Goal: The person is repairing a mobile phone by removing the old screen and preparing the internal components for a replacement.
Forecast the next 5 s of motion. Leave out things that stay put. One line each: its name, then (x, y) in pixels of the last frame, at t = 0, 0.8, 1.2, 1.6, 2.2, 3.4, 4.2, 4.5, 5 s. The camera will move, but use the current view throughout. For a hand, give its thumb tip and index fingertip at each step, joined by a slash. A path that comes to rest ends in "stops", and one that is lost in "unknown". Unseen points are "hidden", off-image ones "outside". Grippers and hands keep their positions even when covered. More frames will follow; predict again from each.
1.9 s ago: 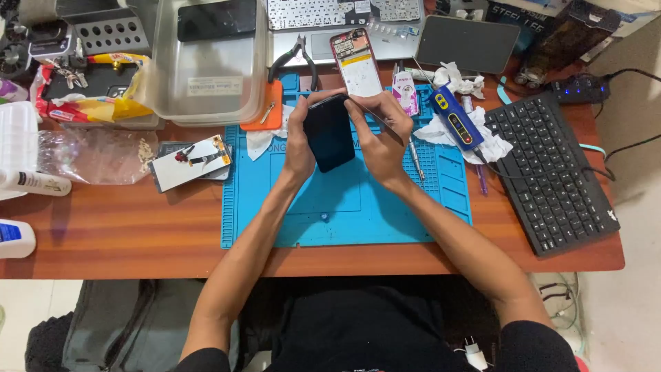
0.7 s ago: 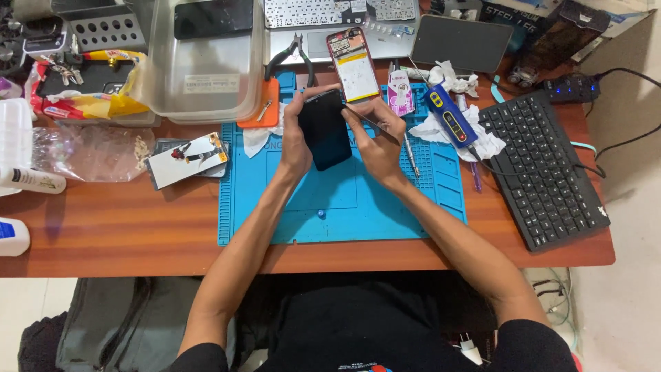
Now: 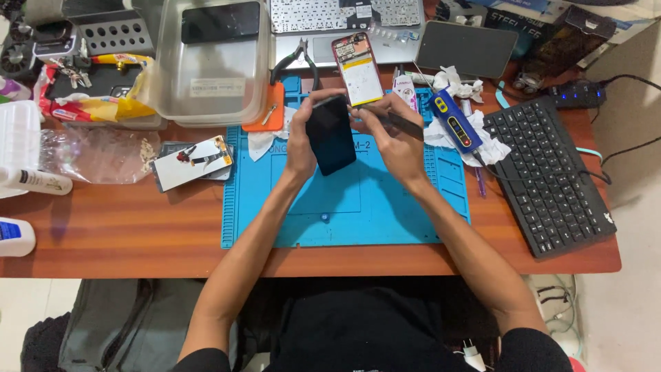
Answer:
flat metal pry blade with dark handle: (393, 121) (390, 123) (391, 124) (387, 127) (383, 130) (383, 124) (378, 128) (387, 122) (383, 118)
left hand: (300, 102)/(342, 93) (304, 107)/(346, 97) (303, 107)/(347, 96) (305, 106)/(348, 99) (301, 103)/(345, 96) (297, 95)/(337, 96) (299, 100)/(340, 96) (298, 96)/(338, 100) (298, 93)/(333, 103)
right hand: (357, 112)/(357, 113) (357, 110)/(358, 106) (358, 112)/(359, 108) (359, 110)/(358, 109) (354, 116)/(354, 118) (353, 117)/(356, 116) (352, 119)/(352, 118) (351, 117)/(355, 117) (350, 127)/(354, 121)

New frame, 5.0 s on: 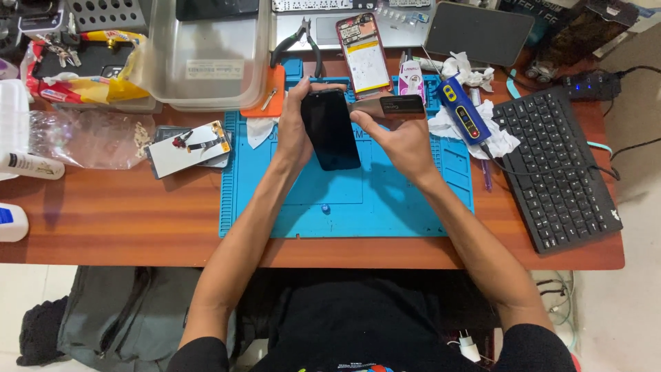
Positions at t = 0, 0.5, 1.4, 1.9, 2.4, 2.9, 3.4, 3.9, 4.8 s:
phone screen panel: (330, 129) (330, 136) (331, 143) (337, 131) (338, 128) (347, 137) (342, 142) (340, 145) (348, 143)
black phone frame: (330, 129) (330, 136) (331, 143) (337, 131) (338, 128) (347, 137) (342, 142) (340, 145) (348, 143)
flat metal pry blade with dark handle: (390, 105) (392, 109) (387, 112) (394, 107) (397, 92) (395, 100) (393, 97) (395, 96) (403, 96)
left hand: (300, 77)/(338, 89) (305, 79)/(337, 98) (311, 82)/(334, 111) (310, 82)/(341, 102) (300, 79)/(355, 81) (309, 85)/(364, 86) (315, 83)/(368, 96) (321, 85)/(366, 91) (322, 86)/(375, 92)
right hand: (355, 115)/(359, 108) (355, 121)/(357, 116) (349, 130)/(349, 126) (354, 109)/(359, 105) (371, 96)/(379, 84) (362, 102)/(374, 94) (370, 104)/(380, 102) (364, 103)/(372, 102) (379, 94)/(385, 92)

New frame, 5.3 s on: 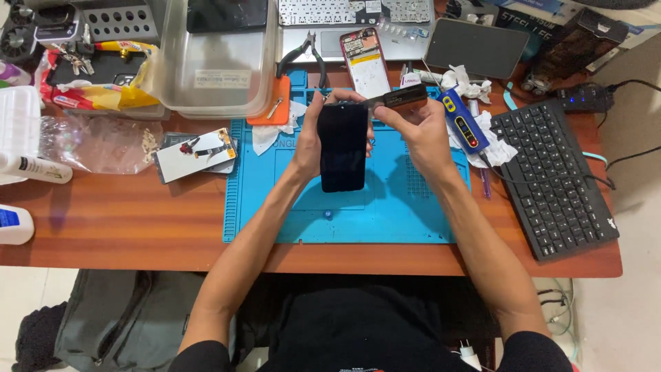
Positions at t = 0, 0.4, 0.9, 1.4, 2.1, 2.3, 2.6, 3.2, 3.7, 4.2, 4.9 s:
phone screen panel: (343, 147) (345, 151) (346, 155) (349, 153) (349, 156) (354, 160) (352, 168) (364, 157) (348, 110) (328, 130) (321, 124)
black phone frame: (343, 147) (345, 151) (346, 155) (349, 153) (349, 156) (354, 160) (352, 168) (364, 157) (348, 110) (328, 130) (321, 124)
flat metal pry blade with dark handle: (397, 98) (394, 105) (393, 109) (396, 102) (399, 102) (387, 108) (380, 115) (400, 92) (418, 97) (389, 108) (380, 105)
left hand: (317, 91)/(368, 100) (323, 98)/(370, 110) (331, 102)/(373, 121) (326, 96)/(370, 121) (329, 99)/(370, 126) (346, 107)/(381, 139) (345, 120)/(368, 133) (320, 91)/(377, 108) (272, 85)/(297, 59) (260, 79)/(303, 81) (255, 76)/(291, 79)
right hand: (372, 110)/(378, 101) (370, 116)/(377, 108) (373, 117)/(374, 113) (374, 110)/(377, 105) (375, 107)/(380, 104) (365, 117)/(370, 113) (364, 125)/(366, 121) (374, 106)/(377, 97) (399, 100)/(396, 94) (367, 115)/(374, 106) (365, 113)/(365, 107)

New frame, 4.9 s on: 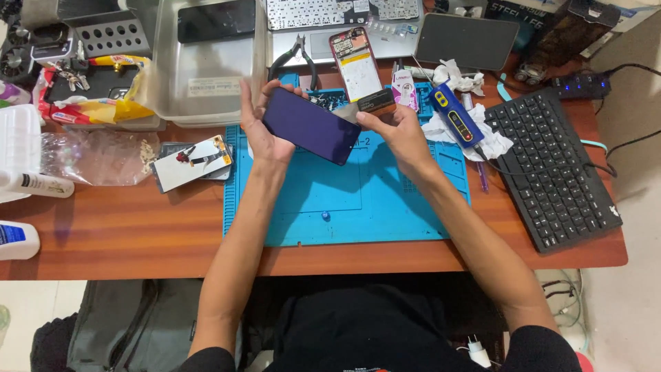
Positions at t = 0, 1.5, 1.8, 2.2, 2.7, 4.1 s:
phone screen panel: (311, 126) (342, 95) (342, 94) (332, 85) (339, 104) (333, 108)
black phone frame: (311, 126) (342, 95) (342, 94) (332, 85) (339, 104) (333, 108)
flat metal pry blade with dark handle: (367, 104) (404, 93) (400, 95) (385, 104) (382, 120) (363, 140)
left hand: (242, 83)/(278, 83) (336, 124)/(322, 79) (334, 121)/(316, 77) (343, 115)/(309, 79) (355, 125)/(326, 71) (336, 117)/(348, 94)
right hand: (352, 113)/(353, 107) (384, 93)/(395, 87) (386, 90)/(389, 94) (374, 101)/(374, 100) (363, 114)/(364, 115) (351, 138)/(353, 138)

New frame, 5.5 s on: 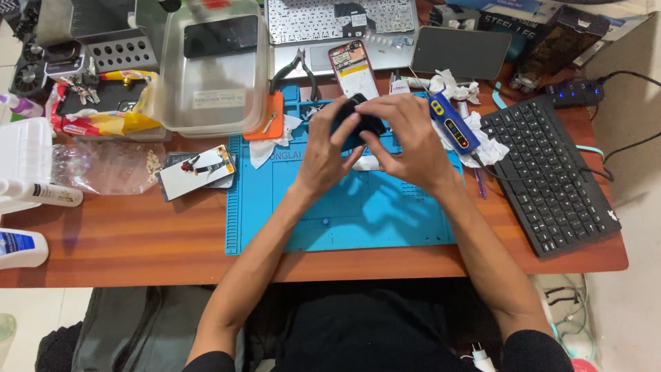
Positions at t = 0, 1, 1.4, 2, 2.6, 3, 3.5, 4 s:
phone screen panel: (357, 121) (342, 142) (361, 109) (354, 124) (348, 119) (352, 118) (368, 93) (391, 86)
black phone frame: (357, 121) (346, 142) (363, 108) (349, 128) (337, 131) (333, 132) (322, 113) (314, 106)
left hand: (367, 141)/(359, 115) (365, 158)/(377, 123) (364, 133)/(329, 90) (364, 151)/(339, 89) (343, 152)/(333, 102) (349, 154)/(338, 90) (336, 129)/(320, 79) (293, 100)/(332, 98)
right hand: (361, 134)/(357, 108) (370, 163)/(367, 122) (377, 142)/(391, 96) (369, 160)/(372, 117) (368, 157)/(376, 110) (373, 156)/(376, 117) (375, 149)/(380, 113) (410, 117)/(399, 83)

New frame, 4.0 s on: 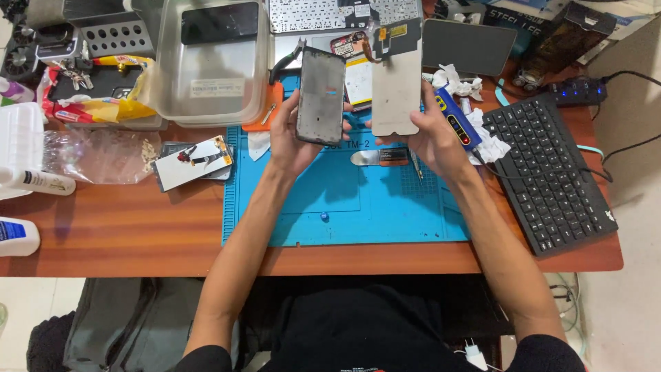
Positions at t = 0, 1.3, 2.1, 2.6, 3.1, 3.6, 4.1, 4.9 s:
phone screen panel: (397, 79) (372, 108) (339, 104) (328, 104) (322, 106) (322, 111) stops
black phone frame: (321, 96) (335, 127) (341, 133) stops
blue electric glue remover tool: (456, 119) (456, 119) (447, 106) (447, 111) (430, 109) (406, 131) (409, 130) (406, 135)
left hand: (295, 90)/(335, 90) (331, 121)/(322, 98) (335, 109)/(332, 93) (329, 109)/(325, 91) (332, 105)/(325, 85) (328, 104)/(321, 90) (332, 106)/(326, 94) (332, 107)/(326, 95)
right hand: (415, 112)/(404, 76) (382, 131)/(383, 104) (429, 94)/(441, 77) (434, 120)/(455, 97) (411, 124)/(427, 96) (387, 136)/(396, 121) (390, 139)/(401, 122) (387, 144)/(397, 127)

